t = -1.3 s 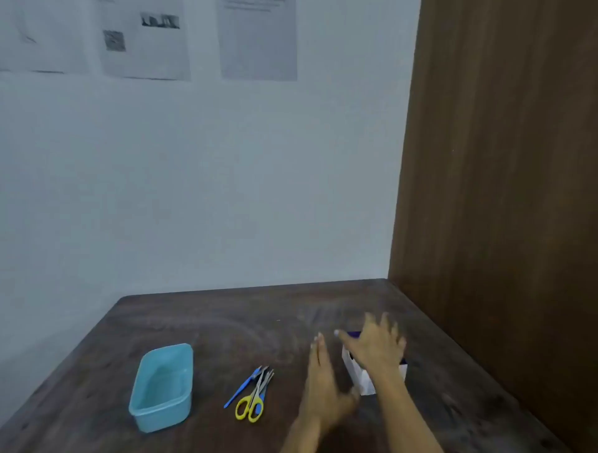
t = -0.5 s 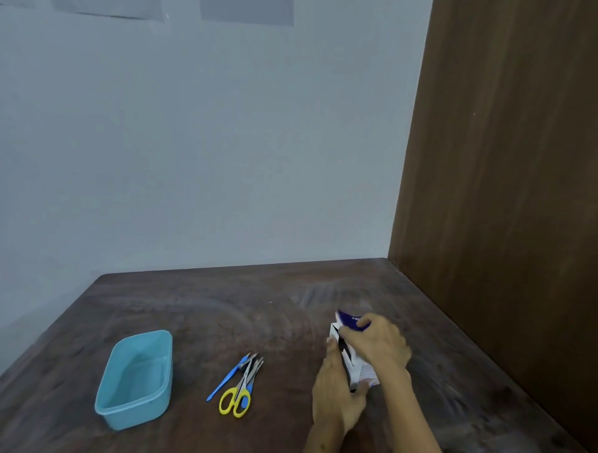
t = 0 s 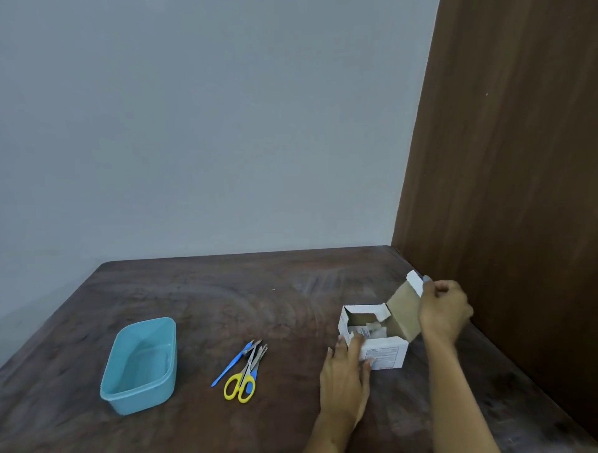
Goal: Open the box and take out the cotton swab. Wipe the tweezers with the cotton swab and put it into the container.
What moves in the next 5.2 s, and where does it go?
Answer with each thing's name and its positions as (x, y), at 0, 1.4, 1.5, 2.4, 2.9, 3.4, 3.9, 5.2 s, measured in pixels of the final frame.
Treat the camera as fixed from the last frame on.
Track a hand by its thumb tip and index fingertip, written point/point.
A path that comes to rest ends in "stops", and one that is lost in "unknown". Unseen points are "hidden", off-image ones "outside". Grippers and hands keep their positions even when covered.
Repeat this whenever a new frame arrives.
small white cotton swab pad: hidden hidden hidden (479, 300) (382, 300) (366, 314) (337, 290) (269, 323)
metal tweezers: (249, 357) (249, 357) (249, 357) (249, 357) (249, 357) (249, 357) (249, 357) (244, 331)
left hand: (371, 361)/(366, 338) (368, 357)/(364, 343) (369, 357)/(364, 342) (369, 357)/(360, 327) (376, 357)/(344, 322) (374, 358)/(347, 325) (369, 357)/(342, 328) (241, 348)/(247, 332)
right hand: (431, 278)/(431, 286) (382, 323)/(387, 311) (384, 322)/(387, 312) (474, 310)/(478, 300) (379, 303)/(382, 300) (357, 323)/(364, 312) (345, 297)/(338, 288) (269, 326)/(275, 311)

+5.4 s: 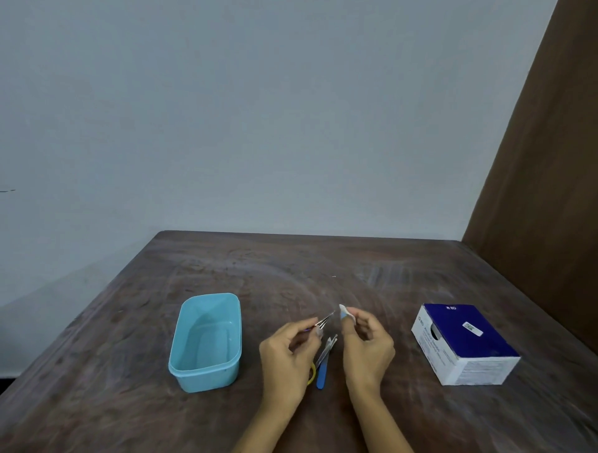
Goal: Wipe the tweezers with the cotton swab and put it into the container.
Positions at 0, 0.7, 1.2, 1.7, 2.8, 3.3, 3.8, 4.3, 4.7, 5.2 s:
small white cotton swab pad: (345, 312) (317, 316) (320, 315) (320, 316) (318, 320) (320, 314) (321, 313) (317, 322) (315, 329) (315, 334)
metal tweezers: (320, 323) (314, 325) (315, 326) (318, 323) (317, 321) (317, 321) (318, 319) (315, 323) (313, 338) (313, 339)
left hand: (315, 333)/(319, 319) (314, 333)/(313, 316) (312, 335)/(315, 316) (312, 335)/(315, 316) (312, 334)/(316, 317) (311, 335)/(317, 316) (311, 332)/(317, 316) (310, 336)/(314, 317) (304, 348)/(310, 329) (306, 350)/(309, 332)
right hand: (347, 316)/(344, 310) (321, 324)/(320, 314) (321, 326)/(320, 319) (322, 322)/(322, 318) (319, 324)/(320, 317) (321, 321)/(323, 313) (322, 317)/(323, 312) (319, 326)/(319, 320) (317, 334)/(317, 328) (318, 338)/(318, 336)

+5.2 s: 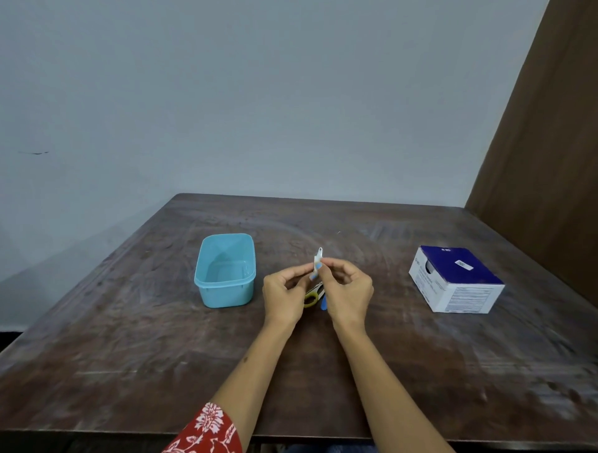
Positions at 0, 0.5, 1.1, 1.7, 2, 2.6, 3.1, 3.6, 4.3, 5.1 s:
small white cotton swab pad: (318, 261) (324, 259) (322, 261) (330, 259) (329, 258) (326, 260) (321, 262) (323, 259) (323, 264) (312, 271)
left hand: (310, 278)/(313, 263) (313, 279)/(317, 265) (319, 278)/(319, 264) (318, 280)/(323, 267) (318, 280)/(321, 267) (318, 280)/(321, 267) (314, 277)/(317, 263) (313, 278)/(317, 265) (311, 272)/(318, 259) (302, 264)/(302, 251)
right hand: (320, 265)/(320, 261) (323, 261)/(338, 253) (321, 265)/(341, 255) (329, 261)/(351, 249) (329, 262)/(351, 249) (325, 265)/(346, 250) (319, 265)/(337, 252) (323, 264)/(345, 249) (320, 268)/(342, 256) (313, 276)/(323, 261)

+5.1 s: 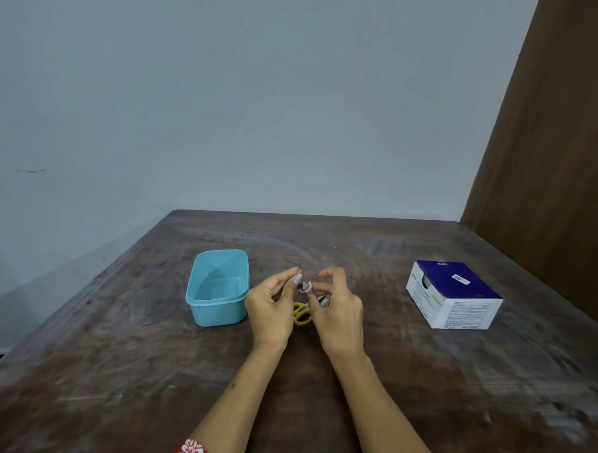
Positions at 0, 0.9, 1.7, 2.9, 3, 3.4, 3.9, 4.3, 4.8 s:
small white cotton swab pad: (306, 287) (312, 284) (319, 281) (311, 285) stops
left hand: (296, 280)/(297, 266) (305, 282)/(306, 273) (301, 279)/(305, 268) (303, 281)/(307, 273) stops
right hand: (308, 292)/(318, 277) (311, 289)/(325, 278) (333, 289)/(331, 267) (315, 290)/(318, 268) stops

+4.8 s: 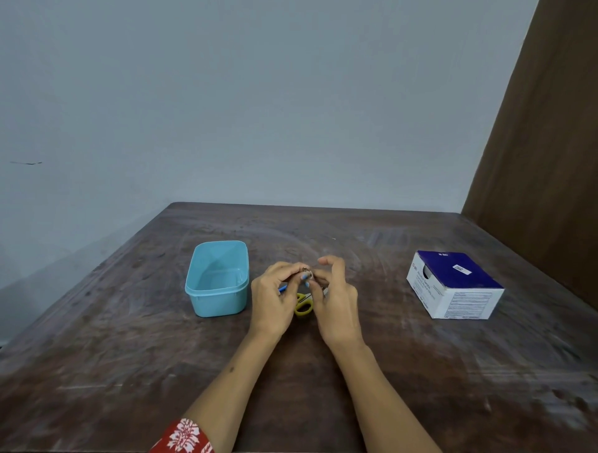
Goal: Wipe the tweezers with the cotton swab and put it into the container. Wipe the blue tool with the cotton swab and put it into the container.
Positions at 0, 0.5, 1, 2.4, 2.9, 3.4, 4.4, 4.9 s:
small white cotton swab pad: (308, 276) (311, 274) (313, 277) (324, 273) (337, 266) (339, 269) (312, 251) (303, 257)
metal tweezers: (305, 276) (306, 275) (308, 275) hidden hidden hidden (241, 283) (241, 283)
thin blue tool with metal tip: (283, 288) (283, 288) (283, 288) (283, 288) (283, 288) (306, 279) (304, 249) (302, 244)
left hand: (300, 272)/(306, 265) (300, 271)/(305, 263) (302, 272)/(307, 264) (220, 275)/(235, 266) (232, 240)/(243, 230) (289, 288)/(293, 278) (302, 274)/(306, 248) (299, 271)/(306, 246)
right hand: (312, 281)/(318, 261) (311, 280)/(319, 261) (312, 283)/(327, 266) (323, 272)/(331, 262) (336, 266)/(344, 261) (341, 271)/(342, 261) (313, 254)/(323, 245) (306, 260)/(303, 256)

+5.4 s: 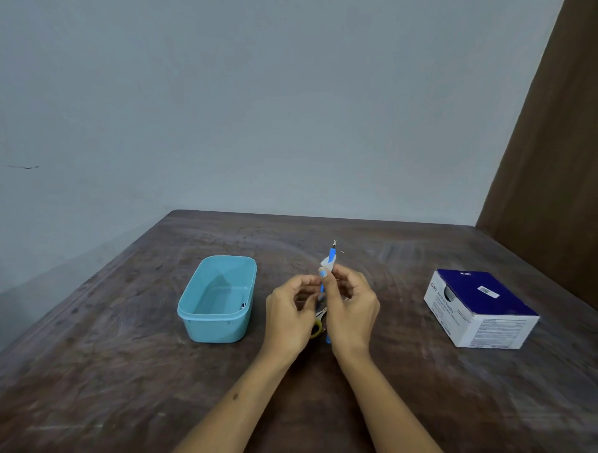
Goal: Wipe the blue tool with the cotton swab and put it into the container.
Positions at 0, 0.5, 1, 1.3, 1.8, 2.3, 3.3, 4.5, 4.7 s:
small white cotton swab pad: (327, 265) (319, 269) (325, 272) (324, 271) (321, 270) (321, 270) (318, 275) hidden hidden
thin blue tool with metal tip: (326, 271) (321, 270) (325, 276) (323, 272) (323, 273) (322, 275) (320, 273) (312, 275) (311, 277)
left hand: (314, 297)/(324, 282) (311, 297)/(318, 276) (310, 302)/(321, 280) (313, 298)/(319, 278) (312, 298)/(322, 279) (312, 301)/(321, 284) (306, 299)/(319, 279) (309, 275)/(309, 264) (303, 273)/(306, 263)
right hand: (325, 269)/(327, 264) (324, 269)/(321, 264) (321, 275)/(324, 264) (327, 274)/(342, 264) (321, 270)/(321, 265) (324, 270)/(323, 265) (319, 275)/(318, 268) (310, 283)/(314, 281) (307, 293)/(313, 290)

